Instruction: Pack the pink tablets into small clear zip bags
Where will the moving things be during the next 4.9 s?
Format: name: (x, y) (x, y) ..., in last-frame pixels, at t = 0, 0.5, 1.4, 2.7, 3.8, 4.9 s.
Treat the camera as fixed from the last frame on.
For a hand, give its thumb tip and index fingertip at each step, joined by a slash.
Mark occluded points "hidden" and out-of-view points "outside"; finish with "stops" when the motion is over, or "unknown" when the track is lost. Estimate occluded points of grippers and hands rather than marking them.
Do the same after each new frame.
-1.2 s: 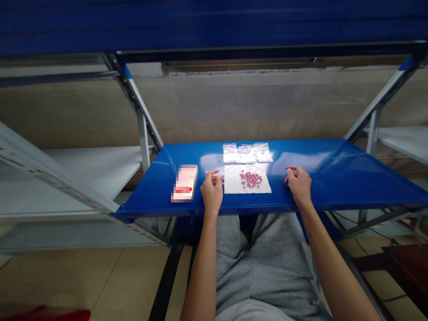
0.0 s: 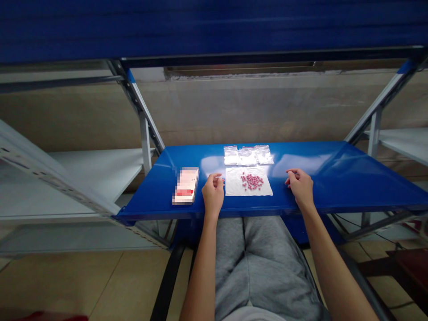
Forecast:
small clear zip bag: hidden hidden (232, 157) (243, 183) (241, 185) (238, 188)
left hand: (220, 179)/(222, 175) (227, 170)/(223, 168) (227, 160)/(228, 161) (231, 178)/(228, 175) (248, 195)/(245, 178) (246, 196)/(242, 180)
right hand: (289, 172)/(286, 172) (288, 173)/(285, 173) (268, 159)/(265, 159) (258, 185)/(260, 182) (258, 181)/(255, 181) (248, 184)/(248, 186)

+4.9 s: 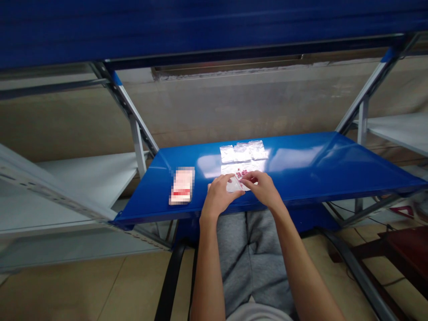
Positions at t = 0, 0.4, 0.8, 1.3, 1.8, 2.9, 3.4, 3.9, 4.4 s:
left hand: (242, 192)/(236, 177) (239, 193)/(235, 177) (238, 192)/(234, 176) (238, 192)/(233, 176) (237, 192)/(232, 176) (237, 191)/(233, 176) (236, 189)/(231, 174) stops
right hand: (243, 180)/(243, 182) (247, 181)/(242, 181) (244, 185)/(240, 185) (241, 181)/(239, 181) (246, 177)/(241, 176) (236, 181)/(230, 182) (245, 180)/(241, 179) stops

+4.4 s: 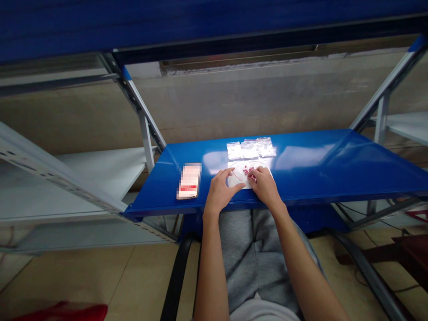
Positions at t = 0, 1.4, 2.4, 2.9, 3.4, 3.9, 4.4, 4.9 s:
right hand: (250, 177)/(247, 178) (251, 177)/(248, 175) (241, 176)/(237, 178) (262, 171)/(260, 175) (257, 180)/(256, 180) (256, 181)/(254, 181) (248, 176)/(245, 177) (243, 182)/(244, 188)

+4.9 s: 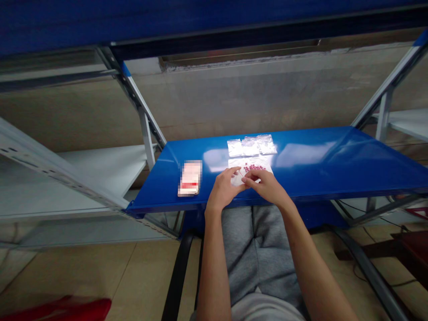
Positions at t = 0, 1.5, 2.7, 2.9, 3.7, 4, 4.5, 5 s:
small clear zip bag: (237, 179) (261, 182) (268, 177) (272, 183) (289, 175) (294, 170) (293, 174) (292, 175)
left hand: (248, 185)/(243, 169) (254, 174)/(253, 177) (262, 171)/(262, 175) (264, 172)/(264, 175) (276, 169)/(278, 168) (280, 165)/(283, 163) stops
right hand: (244, 179)/(245, 185) (258, 173)/(258, 179) (265, 172)/(265, 179) (266, 173)/(264, 177) (285, 175)/(282, 171) (295, 175)/(295, 172) (297, 176)/(293, 169) (294, 173)/(288, 170)

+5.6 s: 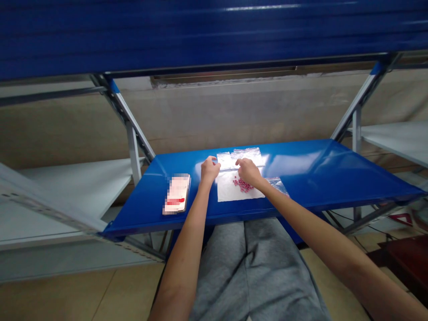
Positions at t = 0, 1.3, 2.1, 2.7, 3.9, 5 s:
small clear zip bag: hidden (241, 156) (224, 196) (231, 192) (229, 189) (231, 189)
left hand: (218, 164)/(217, 160) (233, 152)/(234, 152) (219, 183)/(223, 184) (232, 185)/(237, 178) (240, 195)/(231, 176) (234, 199)/(230, 176)
right hand: (243, 167)/(236, 165) (249, 152)/(247, 146) (228, 189)/(227, 187) (233, 192)/(240, 194) (235, 185)/(234, 191) (243, 191)/(240, 188)

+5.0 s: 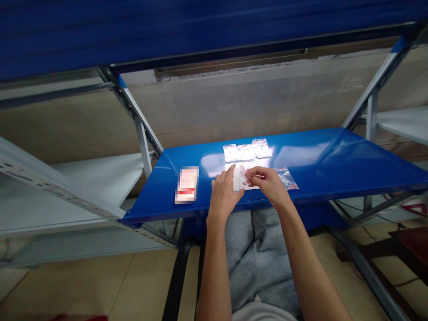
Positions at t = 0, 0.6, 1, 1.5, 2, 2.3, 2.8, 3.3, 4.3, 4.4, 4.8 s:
left hand: (241, 189)/(237, 166) (229, 177)/(225, 171) (224, 174)/(221, 168) (251, 190)/(246, 170) (244, 188)/(238, 172) stops
right hand: (251, 180)/(248, 177) (250, 182)/(244, 180) (248, 183)/(242, 177) (248, 186)/(238, 185) (258, 172)/(254, 176) (256, 181)/(253, 181) (253, 178)/(251, 179) (241, 178)/(238, 181) (252, 180)/(249, 180) (252, 181)/(249, 180) (250, 176)/(248, 177)

